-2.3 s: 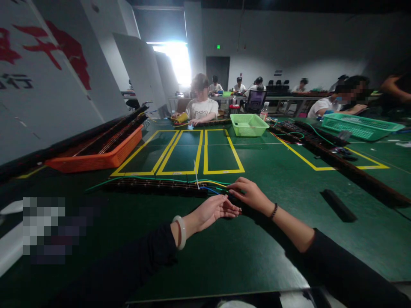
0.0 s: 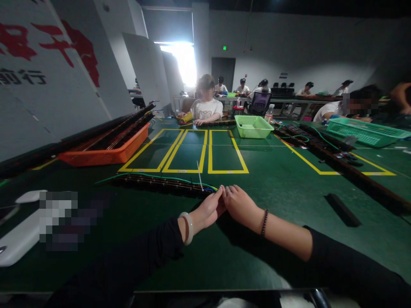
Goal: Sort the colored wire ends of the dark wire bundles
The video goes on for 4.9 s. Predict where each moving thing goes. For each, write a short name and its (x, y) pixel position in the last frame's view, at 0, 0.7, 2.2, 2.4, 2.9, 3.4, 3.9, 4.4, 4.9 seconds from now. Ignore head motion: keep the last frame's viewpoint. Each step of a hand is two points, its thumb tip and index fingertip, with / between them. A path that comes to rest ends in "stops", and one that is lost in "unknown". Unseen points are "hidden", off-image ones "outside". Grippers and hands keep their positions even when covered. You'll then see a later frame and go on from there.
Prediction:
right hand: (225, 201)/(219, 191) (244, 215)/(243, 217) (235, 202)/(229, 194) (237, 191)/(232, 189) (236, 195)/(231, 191) (239, 203)/(233, 197) (243, 189)/(240, 188) (241, 197)/(238, 196) (238, 203)/(238, 202)

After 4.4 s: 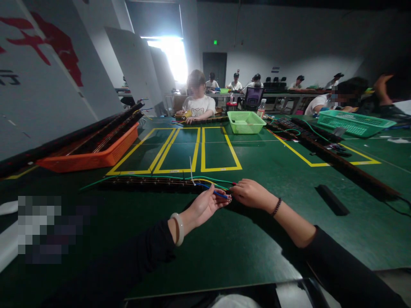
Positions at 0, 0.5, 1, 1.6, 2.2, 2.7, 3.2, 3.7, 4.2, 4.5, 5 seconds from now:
left hand: (215, 186)/(223, 193) (215, 184)/(223, 193) (215, 185)/(225, 191) (222, 189)/(231, 203) (224, 192)/(232, 206) (226, 197)/(233, 210) (221, 190)/(232, 206) (214, 184)/(228, 188) (213, 183)/(218, 187) (214, 184)/(220, 185) (216, 187)/(223, 190)
right hand: (234, 194)/(231, 193) (231, 200)/(231, 199) (227, 208)/(221, 196) (228, 194)/(226, 195) (227, 187)/(223, 185) (210, 194)/(207, 181) (210, 190)/(218, 190) (216, 187)/(223, 192) (214, 193)/(213, 191) (215, 197)/(210, 188) (225, 197)/(225, 193)

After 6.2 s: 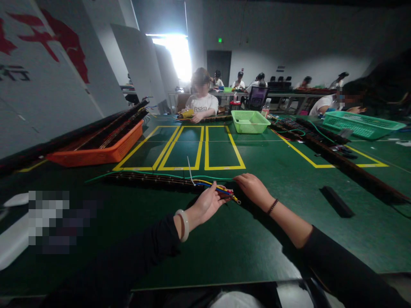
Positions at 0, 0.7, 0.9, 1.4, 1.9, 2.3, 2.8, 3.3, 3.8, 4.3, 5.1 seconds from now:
left hand: (217, 181)/(225, 187) (218, 182)/(229, 185) (218, 182)/(228, 184) (217, 181)/(229, 184) (219, 183)/(228, 187) (217, 182)/(229, 189) (218, 182)/(232, 192) (218, 182)/(231, 191) (220, 183)/(231, 191) (220, 187)/(226, 194) (221, 189)/(226, 200)
right hand: (239, 182)/(234, 182) (232, 188)/(233, 188) (230, 193)/(230, 192) (231, 185)/(231, 188) (233, 179)/(232, 182) (233, 187)/(230, 187) (235, 194)/(232, 194) (237, 190)/(232, 188) (240, 191)/(232, 186) (235, 198)/(227, 192) (234, 203)/(228, 192)

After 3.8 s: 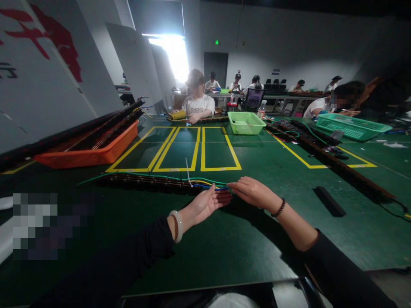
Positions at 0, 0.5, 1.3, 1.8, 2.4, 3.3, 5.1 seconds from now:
dark wire bundle with colored ends and long green wire: (168, 183) (168, 183) (167, 183) (167, 183) (168, 182) (192, 161) hidden
left hand: (216, 184)/(227, 192) (215, 189)/(222, 195) (216, 190)/(221, 201) (224, 195)/(225, 213) (235, 208)/(225, 228) (233, 210)/(225, 228) (231, 214)/(222, 227)
right hand: (235, 192)/(227, 187) (230, 199)/(223, 194) (229, 204)/(224, 193) (229, 194)/(222, 192) (209, 189)/(209, 176) (214, 163)/(213, 155) unknown

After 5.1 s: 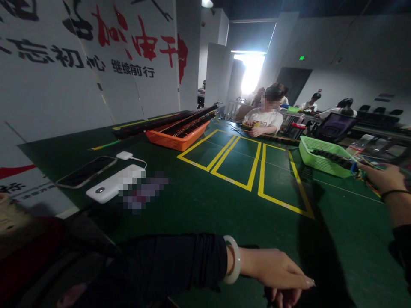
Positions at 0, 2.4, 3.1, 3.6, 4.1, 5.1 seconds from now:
dark wire bundle with colored ends: hidden (193, 123) (198, 114) (221, 136) (263, 204) hidden
left hand: (311, 289)/(296, 303) (191, 136)/(185, 131) (192, 121)/(189, 114) (205, 137)/(201, 136) (213, 180)/(216, 176) unknown

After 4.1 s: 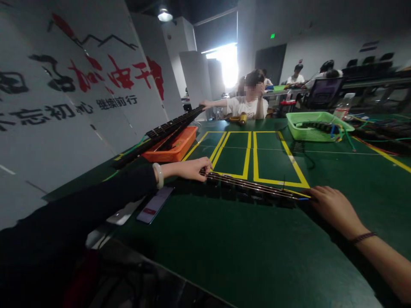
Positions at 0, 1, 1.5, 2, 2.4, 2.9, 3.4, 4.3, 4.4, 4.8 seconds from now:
dark wire bundle with colored ends: (254, 187) hidden hidden (226, 187) stops

